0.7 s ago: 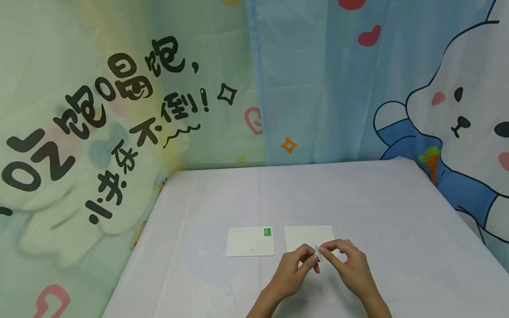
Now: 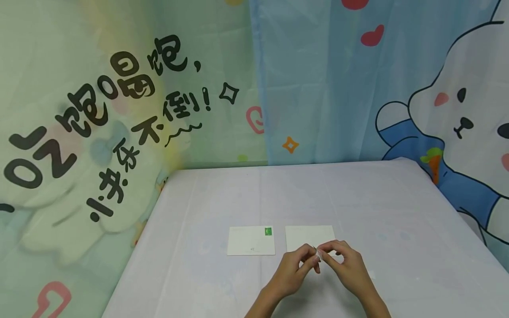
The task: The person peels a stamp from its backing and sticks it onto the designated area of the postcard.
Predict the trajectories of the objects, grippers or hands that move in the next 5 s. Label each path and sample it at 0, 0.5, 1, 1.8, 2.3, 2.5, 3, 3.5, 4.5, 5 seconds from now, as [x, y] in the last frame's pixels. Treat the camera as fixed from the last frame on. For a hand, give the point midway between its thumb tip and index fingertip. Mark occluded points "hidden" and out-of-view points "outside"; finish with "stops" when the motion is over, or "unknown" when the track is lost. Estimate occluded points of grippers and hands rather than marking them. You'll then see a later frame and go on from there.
small white stamp backing paper: [319, 254] [320, 254] [319, 254] [317, 254] [318, 253] [319, 252] [325, 247] [347, 241] [370, 255] [373, 259]
right hand: [325, 246] [325, 246] [325, 246] [326, 247] [328, 245] [330, 245] [336, 240] [356, 235] [379, 248] [384, 253]

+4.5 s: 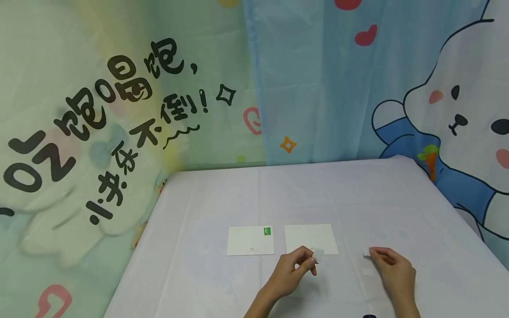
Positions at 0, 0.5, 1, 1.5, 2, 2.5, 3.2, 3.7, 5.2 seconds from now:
left hand: [323, 256] [324, 256] [324, 255] [322, 255] [318, 252] [319, 252] [318, 251] [319, 252] [313, 241]
right hand: [377, 245] [382, 250] [384, 253] [385, 253] [386, 250] [366, 239] [328, 244] [327, 244] [323, 255]

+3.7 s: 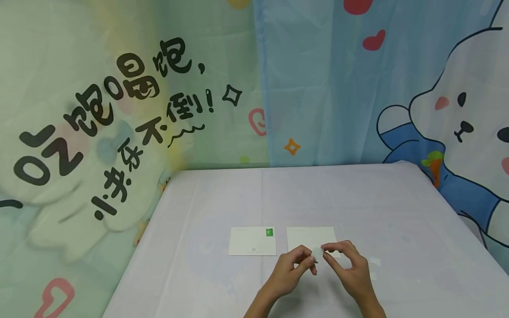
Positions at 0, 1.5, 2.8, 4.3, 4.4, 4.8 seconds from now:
small green postage stamp: [317, 254] [313, 256] [323, 242] [330, 233] stops
left hand: [323, 255] [317, 243] [328, 233] [333, 226] stops
right hand: [331, 246] [326, 257] [337, 241] [344, 235] stops

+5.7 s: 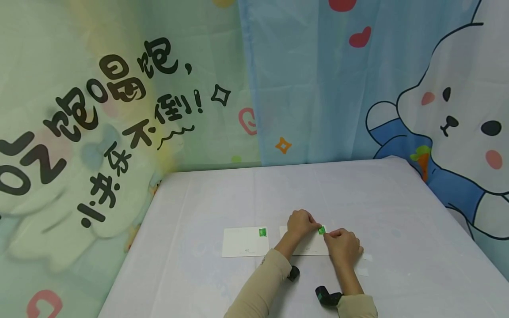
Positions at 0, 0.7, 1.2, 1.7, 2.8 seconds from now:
left hand: [325, 224] [322, 219] [322, 221] [310, 215] [306, 230]
right hand: [337, 232] [337, 233] [337, 232] [337, 228] [320, 231]

